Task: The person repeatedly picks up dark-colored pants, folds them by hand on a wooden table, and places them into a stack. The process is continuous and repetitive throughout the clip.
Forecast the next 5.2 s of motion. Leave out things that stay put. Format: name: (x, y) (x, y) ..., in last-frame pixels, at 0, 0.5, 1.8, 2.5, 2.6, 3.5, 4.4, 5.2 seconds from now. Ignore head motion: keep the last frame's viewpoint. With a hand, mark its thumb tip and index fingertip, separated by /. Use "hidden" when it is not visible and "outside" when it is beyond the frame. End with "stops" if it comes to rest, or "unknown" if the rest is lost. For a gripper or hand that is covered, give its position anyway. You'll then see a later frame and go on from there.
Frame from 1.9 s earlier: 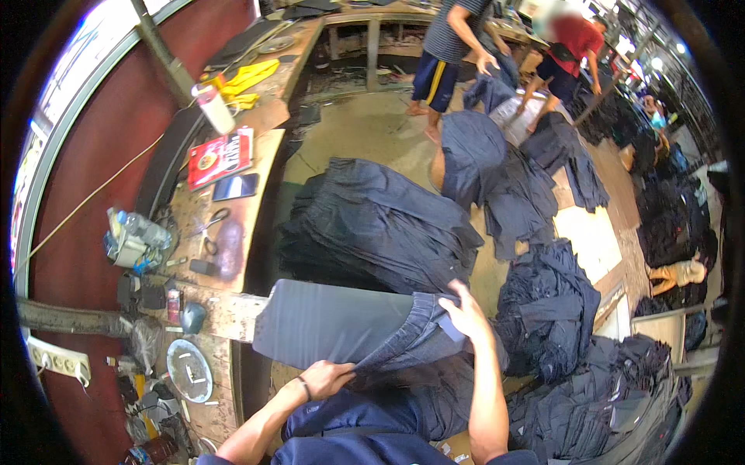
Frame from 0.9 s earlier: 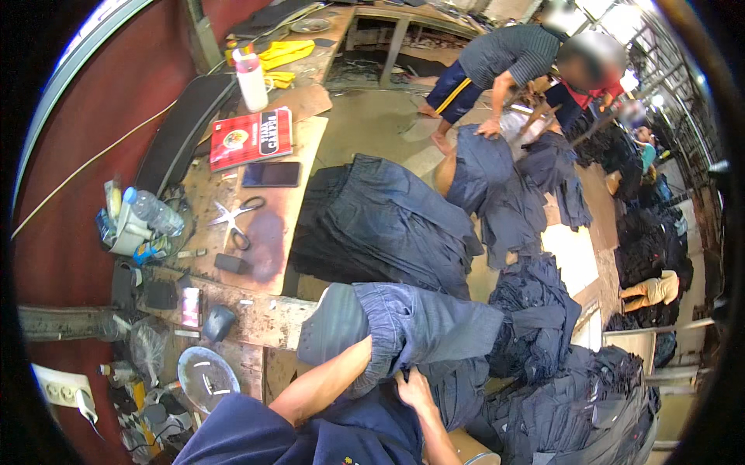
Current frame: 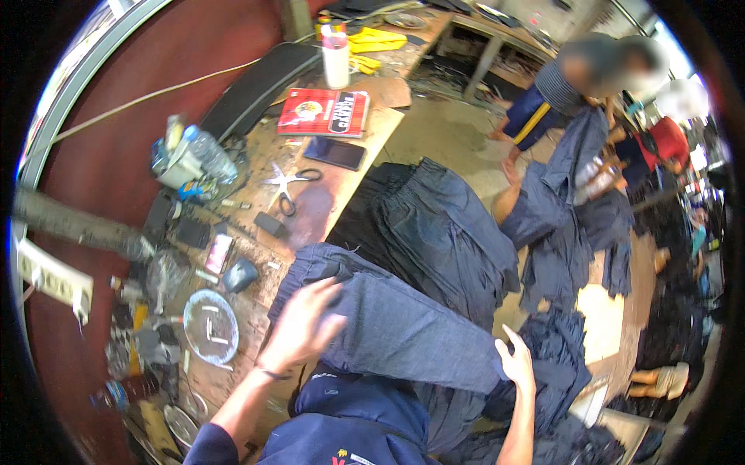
dark denim pants: (390, 325) (391, 320) (399, 341) (405, 346) (400, 346) (397, 342) (391, 350) (397, 350)
small dark sanding block: (503, 365) (530, 343) (376, 299) (377, 343) (399, 310) (357, 389) (385, 371) (403, 379)
left hand: (340, 317)/(336, 284) (344, 354)/(317, 338) (317, 355)/(326, 379) (314, 373)/(309, 354) (313, 373)/(309, 355) (471, 310)/(458, 296) (467, 320)/(455, 316) (463, 319)/(449, 313)
right hand: (496, 340)/(507, 324) (521, 337)/(528, 331) (353, 348)/(353, 329) (369, 335)/(382, 318) (373, 341)/(388, 325) (353, 386)/(397, 363) (377, 380)/(393, 359) (393, 387)/(410, 370)

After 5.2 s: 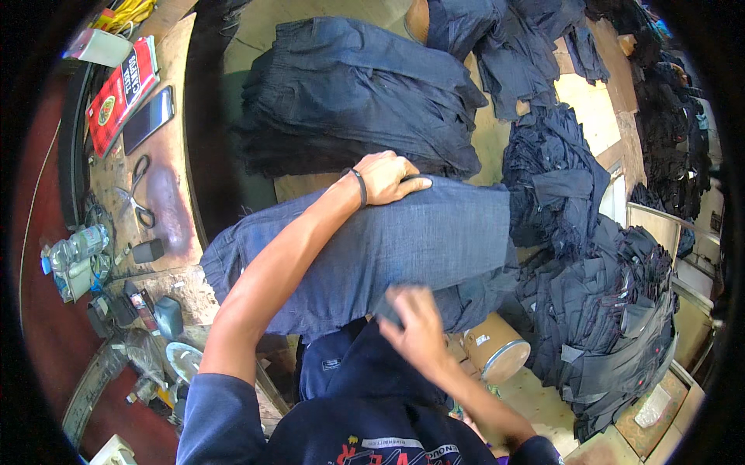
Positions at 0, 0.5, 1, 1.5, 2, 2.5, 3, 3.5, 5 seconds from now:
dark denim pants: (378, 250) (375, 250) (355, 240) (377, 209) (491, 190) (566, 111) (373, 94) (372, 84) (372, 84)
dark denim pants: (471, 300) (471, 300) (471, 300) (471, 300) (471, 300) (471, 300) (471, 300) (498, 266) (393, 398)
small dark sanding block: (390, 308) (427, 280) (435, 292) (537, 210) (532, 191) (525, 171) (519, 152) hidden hidden
left hand: (427, 185)/(407, 184) (459, 179)/(443, 181) (420, 172)/(401, 171) (261, 244)/(214, 229) (497, 298)/(473, 285) (566, 147)/(552, 133) (290, 94)/(265, 84) (392, 274)/(375, 234) (285, 267)/(291, 274)
right hand: (385, 322)/(391, 294) (419, 294)/(432, 265) (431, 297)/(435, 272) (512, 192)/(524, 201) (661, 208)/(650, 222) (676, 72)/(682, 85) (512, 123)/(512, 122) (468, 245)/(475, 241) (300, 357)/(297, 338)

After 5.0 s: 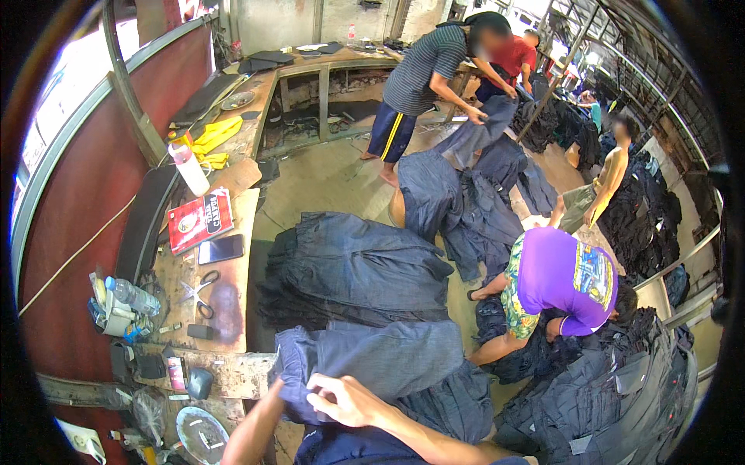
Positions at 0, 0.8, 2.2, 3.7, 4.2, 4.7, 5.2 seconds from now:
dark denim pants: (367, 360) (328, 359) (341, 367) (344, 378) (342, 374) (354, 376) (358, 380)
small dark sanding block: hidden hidden (480, 324) (304, 334) (316, 376) (334, 415) (347, 426)
left hand: (303, 365)/(305, 375) (265, 358)/(270, 352) (288, 432)/(298, 428) (314, 435)/(334, 446) (306, 438)/(321, 445) stops
right hand: (313, 399)/(312, 391) (368, 386)/(374, 364) (474, 321)/(483, 323) (310, 376)/(301, 355) (310, 370)/(305, 349) (330, 402)/(330, 384) (349, 430)/(338, 409)

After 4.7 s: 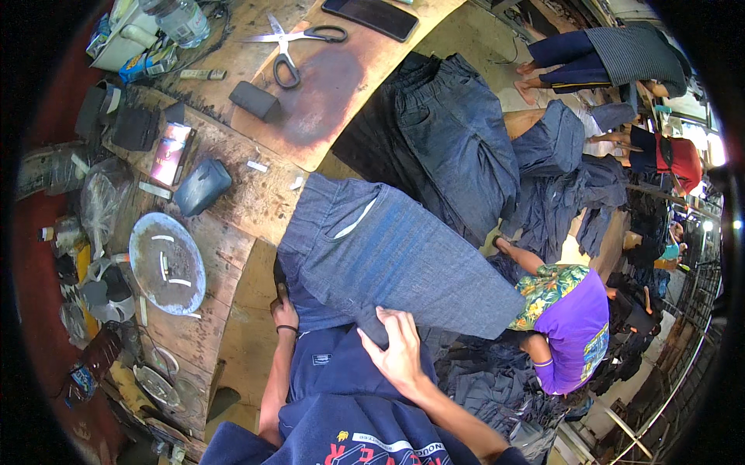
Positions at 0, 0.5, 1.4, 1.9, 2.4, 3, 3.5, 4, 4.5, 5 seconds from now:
dark denim pants: (390, 262) (368, 258) (359, 271) (363, 274) (356, 275) (358, 270) (354, 272) (350, 266) (359, 231) (383, 227)
small dark sanding block: (374, 327) (371, 338) (354, 351) (362, 354) (450, 314) (393, 329) (406, 335) (455, 322) (499, 314) (516, 333)
left hand: (283, 287)/(285, 293) (279, 284)/(280, 294) (495, 258)/(475, 251) (490, 261)/(465, 245) (496, 252)/(487, 241) (496, 250)/(485, 239) (492, 248)/(480, 239) (489, 246)/(476, 236) (383, 178)/(351, 174) (333, 266)/(308, 234)
right hand: (378, 305)/(394, 285) (367, 341)/(374, 313) (351, 351)/(391, 310) (358, 364)/(378, 315) (435, 315)/(464, 291) (389, 338)/(402, 310) (397, 343)/(413, 320) (424, 335)/(442, 322) (511, 299)/(511, 286) (530, 317)/(519, 325)

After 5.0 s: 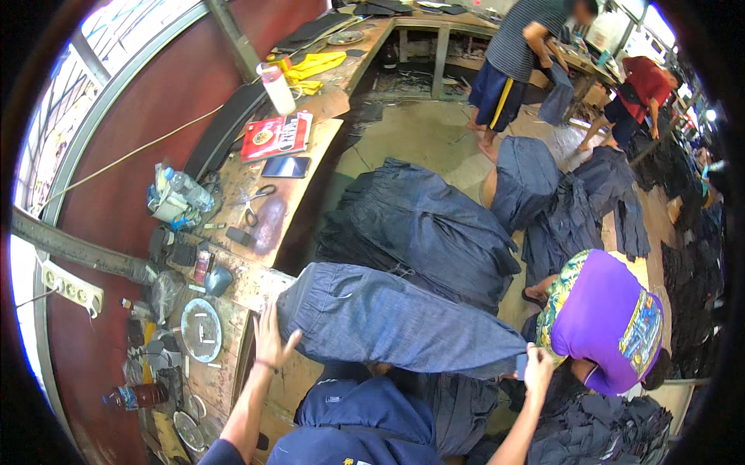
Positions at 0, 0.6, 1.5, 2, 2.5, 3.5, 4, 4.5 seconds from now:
dark denim pants: (396, 322) (560, 314) (434, 230) stops
dark denim pants: (448, 407) (448, 407) (448, 407) (465, 393) (491, 403) (508, 362) (371, 316) (353, 314)
small dark sanding block: (521, 365) hidden hidden hidden (402, 422) (494, 342) (348, 269) (377, 386)
left hand: (300, 327)/(278, 305) (539, 336)/(531, 331) (352, 301)/(350, 275) (355, 318)/(356, 292) (415, 409)/(419, 391) (470, 377)/(467, 364) (268, 326)/(268, 328) (360, 337)/(372, 330)
right hand: (530, 342)/(523, 356) (660, 314)/(653, 326) (432, 396)/(430, 405) (457, 387)/(467, 388) (398, 420)/(409, 418) (493, 339)/(500, 335) (341, 264)/(346, 265) (364, 388)/(385, 384)

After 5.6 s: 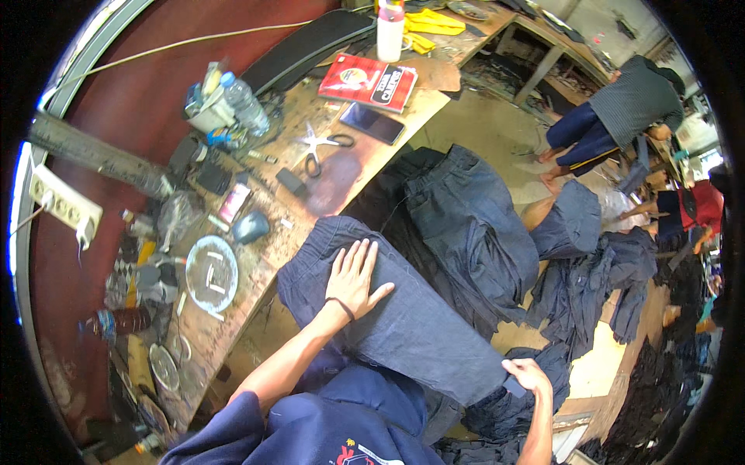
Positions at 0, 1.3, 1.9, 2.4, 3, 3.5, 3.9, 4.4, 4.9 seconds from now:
dark denim pants: (390, 316) (391, 320) (394, 323) (392, 331) (384, 329) (401, 325) (397, 327) (399, 327) (401, 334)
small dark sanding block: (513, 382) (387, 267) (378, 311) (405, 283) (392, 296) (334, 374) (374, 355) (422, 362) (395, 379)
left hand: (392, 287)/(372, 245) (307, 324)/(317, 340) (312, 324)/(311, 334) (307, 337)/(307, 322) (297, 321)/(287, 323) (483, 327)/(470, 321) (474, 324)/(460, 318) (472, 324)/(458, 317) (470, 334)/(456, 327)
right hand: (508, 365)/(509, 368) (380, 282)/(393, 255) (369, 314)/(382, 287) (373, 313)/(393, 296) (368, 317)/(392, 309) (324, 378)/(367, 354) (372, 363)/(391, 341) (396, 370)/(417, 357) (386, 383)/(408, 361)

